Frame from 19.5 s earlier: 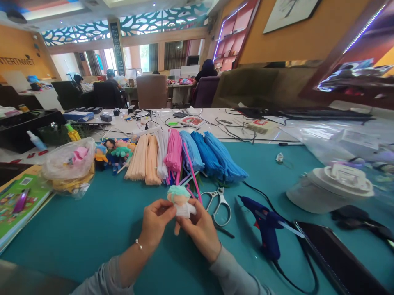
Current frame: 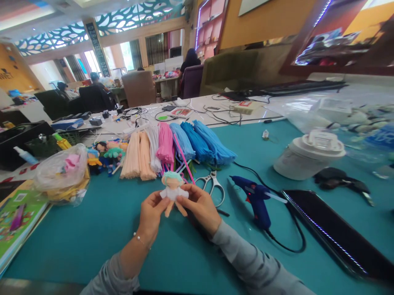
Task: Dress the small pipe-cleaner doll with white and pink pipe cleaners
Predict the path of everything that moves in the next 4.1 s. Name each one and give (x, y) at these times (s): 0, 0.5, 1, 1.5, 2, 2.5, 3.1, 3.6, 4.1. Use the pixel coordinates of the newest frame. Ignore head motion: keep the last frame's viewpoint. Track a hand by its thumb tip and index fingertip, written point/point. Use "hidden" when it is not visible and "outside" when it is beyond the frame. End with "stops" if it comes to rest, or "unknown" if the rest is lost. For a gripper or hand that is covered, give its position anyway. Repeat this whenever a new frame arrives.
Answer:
small pipe-cleaner doll with mint hair and white top: (173, 193) (174, 190) (165, 183) (166, 183) (152, 180) (154, 200) (152, 204) stops
left hand: (169, 196)/(167, 192) (178, 202)/(174, 201) (169, 195)/(166, 194) (166, 193)/(163, 193) (154, 189)/(153, 191) (152, 211)/(152, 213) (136, 245)/(137, 229) (139, 246)/(132, 222) (139, 248)/(132, 224)
right hand: (176, 197)/(179, 191) (177, 195)/(180, 186) (172, 197)/(171, 194) (171, 197)/(171, 196) (191, 181)/(190, 192) (194, 185)/(195, 197) (205, 183)/(201, 198) outside outside

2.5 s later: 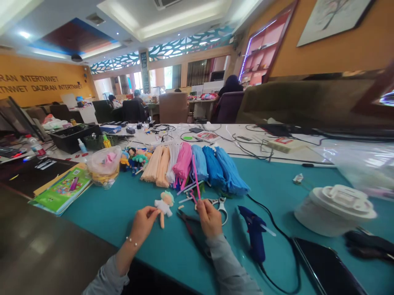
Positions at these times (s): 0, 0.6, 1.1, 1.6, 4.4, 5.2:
small pipe-cleaner doll with mint hair and white top: (164, 206) (161, 208) (161, 208) (161, 208) (167, 222) (171, 235)
left hand: (160, 209)/(160, 211) (143, 231)/(146, 220) (145, 232)/(144, 213) (144, 232)/(143, 215) (161, 219)/(160, 206) (169, 229)/(166, 215)
right hand: (198, 199)/(198, 210) (205, 198)/(201, 210) outside outside unknown

